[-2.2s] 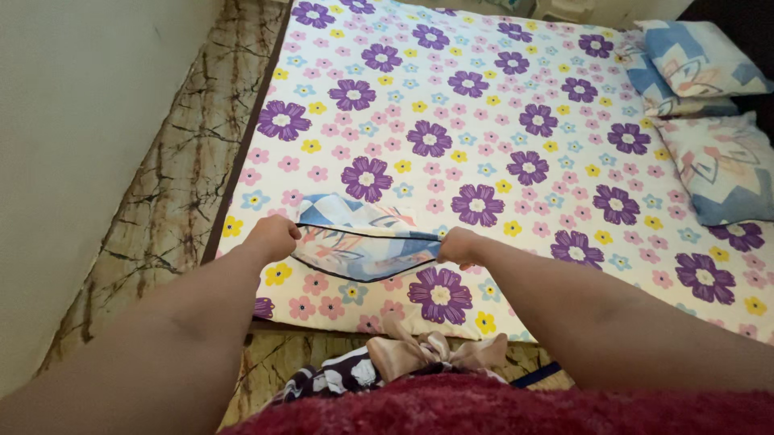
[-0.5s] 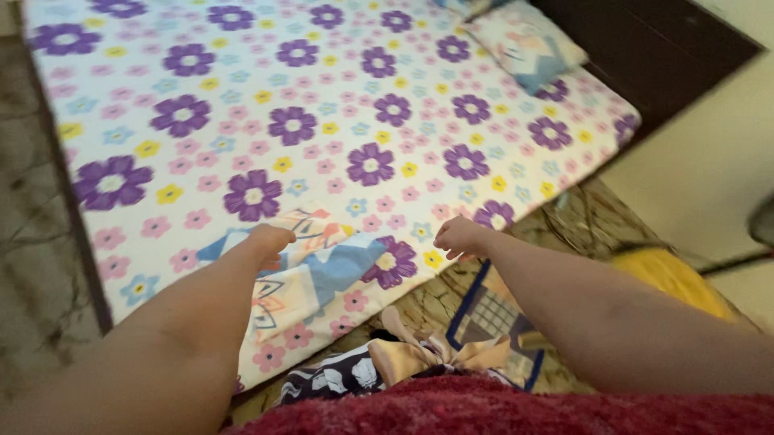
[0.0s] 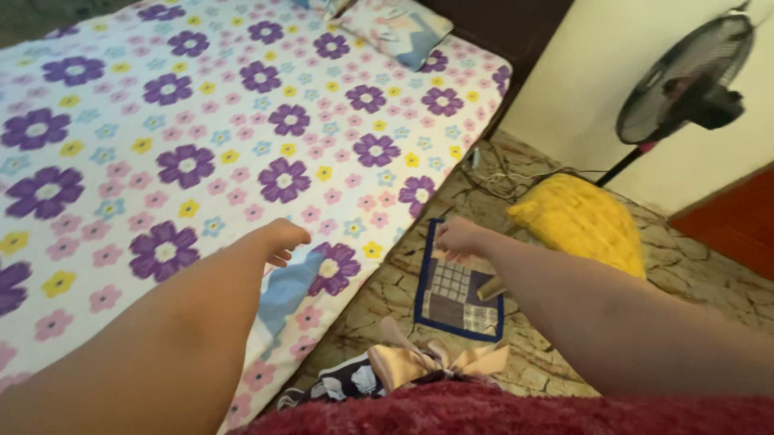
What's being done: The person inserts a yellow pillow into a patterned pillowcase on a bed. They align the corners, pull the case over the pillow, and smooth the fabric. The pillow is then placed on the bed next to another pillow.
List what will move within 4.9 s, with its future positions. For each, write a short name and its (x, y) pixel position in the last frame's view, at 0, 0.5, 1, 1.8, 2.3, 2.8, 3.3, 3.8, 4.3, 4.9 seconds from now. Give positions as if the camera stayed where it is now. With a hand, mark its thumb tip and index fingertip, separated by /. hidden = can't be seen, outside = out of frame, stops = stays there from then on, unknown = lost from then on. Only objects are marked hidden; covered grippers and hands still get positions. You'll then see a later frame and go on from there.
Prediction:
yellow pillow: (583, 224) (583, 224) (583, 224) (583, 224) (583, 224) (583, 224) (583, 224) (583, 224) (583, 224) (579, 205)
left hand: (307, 239)/(297, 239) (374, 213)/(363, 213) (418, 207)/(406, 210) (447, 213)/(437, 211) (470, 212)/(464, 209) (490, 220)/(484, 218) (485, 221)/(479, 218) (492, 228)/(486, 228) (516, 219)/(497, 218) (519, 220)/(514, 219)
right hand: (435, 246)/(437, 245) (498, 237)/(494, 236) (536, 253)/(532, 253) (557, 275)/(552, 277) (555, 285)/(558, 289) (570, 291)/(574, 295) (568, 291)/(563, 291) (566, 289)/(561, 291) (560, 295)/(557, 297) (554, 294)/(550, 296)

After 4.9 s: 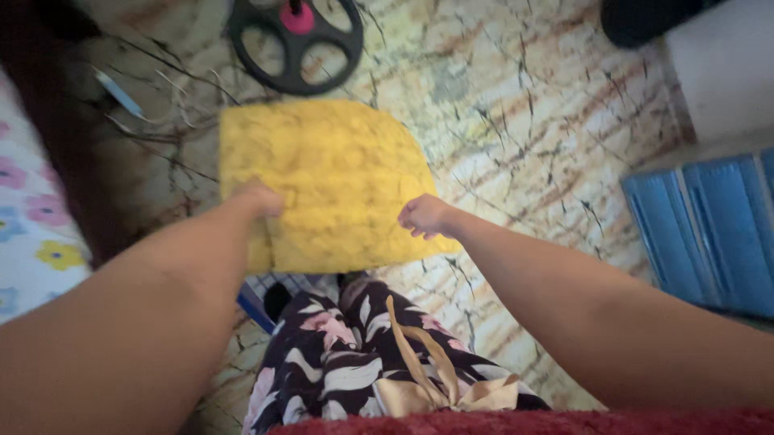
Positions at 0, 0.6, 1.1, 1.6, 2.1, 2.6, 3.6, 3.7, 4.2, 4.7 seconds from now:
yellow pillow: (329, 185) (305, 229) hidden hidden hidden hidden outside outside outside outside
left hand: (287, 198)/(281, 198) (281, 136)/(307, 149) outside/(54, 144) (75, 408)/outside outside outside outside outside outside outside
right hand: (403, 223)/(401, 223) (370, 233)/(342, 144) (194, 128)/(160, 113) (72, 275)/(33, 281) outside outside outside outside outside (40, 347)/(30, 340)

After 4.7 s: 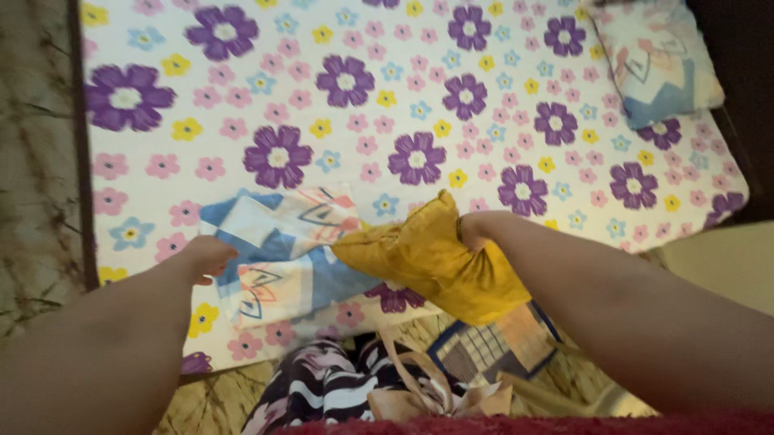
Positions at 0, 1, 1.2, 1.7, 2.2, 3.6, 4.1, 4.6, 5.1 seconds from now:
blue patterned pillowcase: (288, 254) (251, 209) (254, 210) (223, 267) (203, 254) (223, 253) (293, 265) (330, 244) (334, 187)
yellow pillow: (435, 260) (440, 244) (435, 252) (410, 261) (407, 261) (390, 240) (415, 245) (412, 229) (433, 209)
left hand: (237, 254)/(230, 258) (247, 221)/(235, 231) (248, 233)/(236, 231) (185, 253)/(178, 275) (123, 240)/(110, 242) (213, 247)/(195, 260) (351, 189)/(356, 216) (391, 160)/(380, 181) (287, 198)/(276, 213)
right hand: (474, 250)/(474, 240) (497, 260)/(500, 253) (485, 260)/(489, 254) (438, 243)/(442, 234) (421, 237)/(430, 227) (403, 220)/(413, 214) (410, 202)/(405, 194) (396, 190)/(390, 178) (430, 149)/(413, 129)

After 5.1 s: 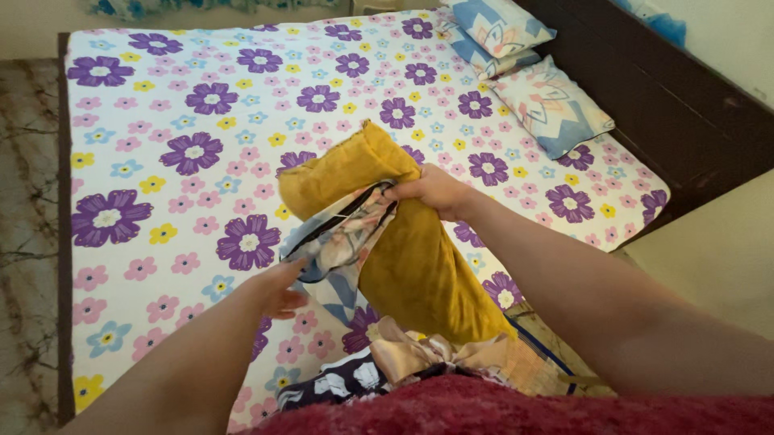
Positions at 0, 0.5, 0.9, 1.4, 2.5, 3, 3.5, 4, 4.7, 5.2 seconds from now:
blue patterned pillowcase: (336, 242) (333, 240) (318, 251) (289, 188) (241, 240) (250, 231) (264, 261) (270, 243) (293, 242) (286, 207)
yellow pillow: (405, 242) (400, 225) (413, 244) (414, 257) (394, 242) (378, 247) (387, 241) (379, 253) (384, 262) (373, 268)
left hand: (306, 259)/(301, 275) (299, 268)/(299, 266) (229, 228)/(212, 209) (192, 96)/(182, 56) (211, 189)/(213, 182) (223, 207)/(228, 195) (237, 230)/(252, 203) (273, 227)/(282, 192) (343, 203)/(348, 181) (353, 204)/(364, 186)
right hand: (391, 196)/(380, 186) (390, 176)/(378, 168) (392, 197)/(384, 194) (378, 202)/(374, 200) (401, 212)/(388, 202) (407, 213)/(387, 201) (410, 207)/(391, 191) (391, 216)/(375, 206) (373, 205)/(363, 193) (355, 230)/(350, 221)

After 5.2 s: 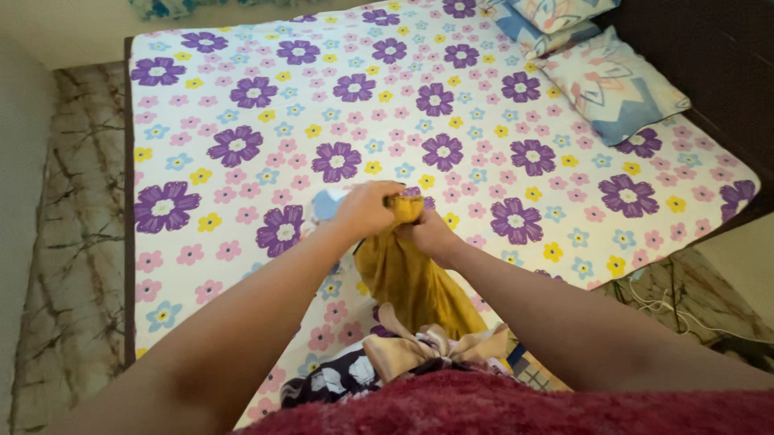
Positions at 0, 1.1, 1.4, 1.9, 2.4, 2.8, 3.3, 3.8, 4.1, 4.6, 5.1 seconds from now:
blue patterned pillowcase: (327, 211) (368, 195) (360, 216) (342, 237) (364, 240) (376, 222) (358, 261) (349, 272) (347, 271) (339, 270) (338, 277)
yellow pillow: (414, 272) (405, 288) (390, 296) (385, 309) (392, 316) (389, 305) (368, 325) (365, 335) (361, 341) (358, 338) (354, 336)
left hand: (392, 208)/(403, 189) (387, 273)/(408, 249) (368, 265)/(373, 263) (364, 252)/(352, 251) (354, 242)/(365, 238) (346, 230)/(371, 216) (299, 276)/(326, 270) (304, 295)/(326, 289) (310, 299)/(327, 295) stops
right hand: (395, 232)/(389, 223) (419, 193)/(397, 186) (397, 220)/(377, 222) (375, 247)/(362, 249) (412, 260)/(407, 263) (417, 201)/(415, 213) (429, 240)/(424, 246) (413, 209)/(411, 213) (368, 147)/(365, 150) (322, 159)/(324, 163) (327, 225)/(335, 213)

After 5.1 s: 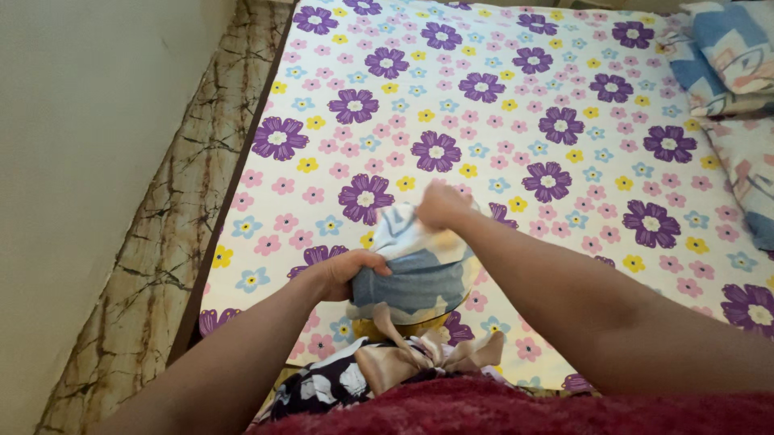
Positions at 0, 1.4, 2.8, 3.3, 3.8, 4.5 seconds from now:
blue patterned pillowcase: (411, 263) (396, 259) (345, 237) (325, 213) (344, 173) (377, 167)
yellow pillow: (409, 324) (426, 310) (416, 282) (412, 291) (399, 282) (402, 274)
left hand: (386, 271)/(398, 272) (341, 261)/(361, 265) (302, 188)/(330, 193) (364, 221)/(329, 182) (389, 188)/(387, 176) (418, 218)/(404, 189)
right hand: (417, 211)/(427, 203) (473, 238)/(471, 238) (434, 245)/(420, 236) (404, 234)/(394, 222) (402, 227)/(393, 215) (427, 202)/(414, 185)

